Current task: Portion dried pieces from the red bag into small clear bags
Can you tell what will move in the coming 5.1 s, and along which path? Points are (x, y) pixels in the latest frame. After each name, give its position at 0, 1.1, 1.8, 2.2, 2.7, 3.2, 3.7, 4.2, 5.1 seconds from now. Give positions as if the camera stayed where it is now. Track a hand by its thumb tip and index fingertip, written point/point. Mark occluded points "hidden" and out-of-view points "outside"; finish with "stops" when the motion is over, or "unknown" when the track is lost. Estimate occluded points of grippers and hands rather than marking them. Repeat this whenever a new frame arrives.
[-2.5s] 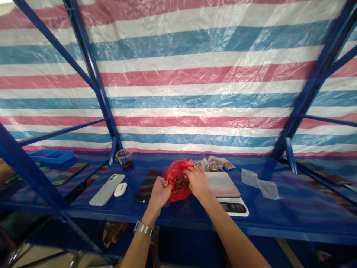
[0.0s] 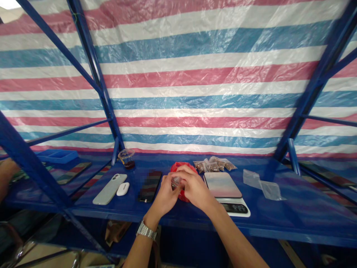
small clear zip bag: (175, 183) (169, 177) (184, 178) (186, 179) (191, 177) (212, 173) (222, 182) stops
small clear scoop cup: (177, 180) hidden hidden hidden hidden hidden hidden (191, 180) (191, 180)
left hand: (182, 182)/(181, 177) (171, 182)/(168, 166) (192, 184)/(187, 168) (185, 173)/(186, 175) (199, 183)/(197, 174) (195, 185)/(190, 171) (198, 187)/(204, 189) (200, 191)/(207, 194) (204, 196)/(213, 199)
right hand: (185, 184)/(168, 177) (177, 181)/(172, 180) (192, 168)/(187, 168) (195, 169)/(188, 168) (197, 169)/(197, 162) (218, 165)/(217, 160) (236, 166)/(232, 166) (233, 171)/(229, 171) (230, 174)/(228, 174)

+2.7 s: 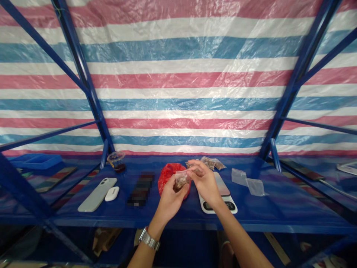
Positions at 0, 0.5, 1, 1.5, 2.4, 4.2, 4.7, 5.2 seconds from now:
red plastic bag of dried pieces: (172, 179) (172, 179) (172, 179) (172, 179) (172, 179) hidden (176, 185) (178, 186)
small clear zip bag: (181, 179) (202, 174) (212, 181) (212, 181) (211, 182) hidden (161, 187) (160, 182)
small clear scoop cup: hidden hidden hidden (182, 181) (182, 181) (182, 181) (180, 190) (182, 190)
left hand: (189, 184)/(188, 175) (185, 186)/(181, 172) (188, 188)/(194, 190) (190, 192)/(197, 194) (194, 196)/(203, 199) unknown
right hand: (187, 171)/(187, 163) (208, 165)/(207, 161) (224, 166)/(221, 166) (222, 170)/(219, 171) (219, 173)/(217, 174) (184, 184)/(178, 177) (187, 195)/(177, 189) (182, 197)/(178, 189)

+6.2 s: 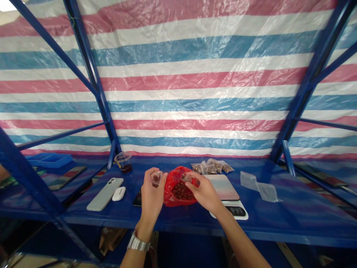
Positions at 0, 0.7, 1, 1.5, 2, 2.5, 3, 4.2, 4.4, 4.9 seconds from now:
small clear zip bag: (156, 179) (176, 187) (176, 184) (167, 192) (168, 190) (169, 187) (175, 187) (179, 183) (189, 184) (219, 187)
small clear scoop cup: (186, 177) (179, 183) (179, 180) (185, 191) (181, 195) (183, 178) (177, 182) hidden hidden hidden
left hand: (165, 173)/(159, 170) (183, 186)/(181, 179) (182, 184)/(179, 179) (174, 192)/(167, 193) (172, 193)/(170, 187) (175, 187)/(174, 186) (179, 187)/(179, 184) (182, 188)/(176, 171) (191, 189)/(190, 176) (198, 192)/(191, 173)
right hand: (188, 183)/(185, 176) (189, 185)/(174, 178) (187, 182)/(177, 174) (190, 196)/(183, 189) (186, 198)/(179, 192) (188, 184)/(180, 177) (185, 184)/(173, 177) (189, 185)/(185, 187) (196, 181)/(193, 182) (226, 178)/(223, 173)

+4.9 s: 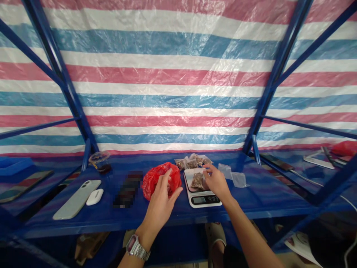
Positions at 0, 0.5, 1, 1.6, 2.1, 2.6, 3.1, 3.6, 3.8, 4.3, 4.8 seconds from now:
small clear zip bag: (198, 180) (200, 180) (200, 181) (185, 174) (165, 184) (161, 182) (163, 180) (176, 173) (193, 180) stops
left hand: (178, 187)/(172, 169) (182, 193)/(190, 193) (190, 199)/(197, 200) (184, 184)/(180, 176) (166, 177)/(171, 180) (169, 180)/(170, 177) (167, 178)/(167, 174) (167, 180)/(166, 168) (167, 180)/(166, 169) (169, 180)/(172, 174) (173, 182)/(175, 177)
right hand: (205, 172)/(203, 167) (211, 170)/(209, 170) (209, 171)/(208, 172) (191, 169)/(190, 172) (168, 174)/(167, 172) (164, 177)/(161, 175) (166, 174)/(165, 171) (184, 167)/(184, 169) (199, 168)/(198, 171) (211, 169)/(209, 172) (206, 170)/(204, 170)

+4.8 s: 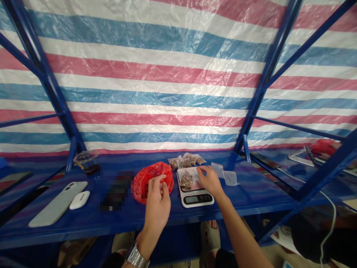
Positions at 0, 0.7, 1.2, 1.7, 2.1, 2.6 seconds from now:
small clear zip bag: (187, 179) (187, 179) (168, 186) (159, 186) (160, 184) (165, 175)
left hand: (164, 182)/(167, 176) (169, 187)/(173, 182) (166, 182)/(168, 181) (157, 181)/(162, 183) (157, 180)/(165, 182) (163, 183)/(159, 170)
right hand: (198, 169)/(197, 169) (193, 169)/(191, 169) (166, 170)/(165, 166) (157, 171)/(156, 167) (156, 171)/(155, 168) (173, 172)/(175, 170)

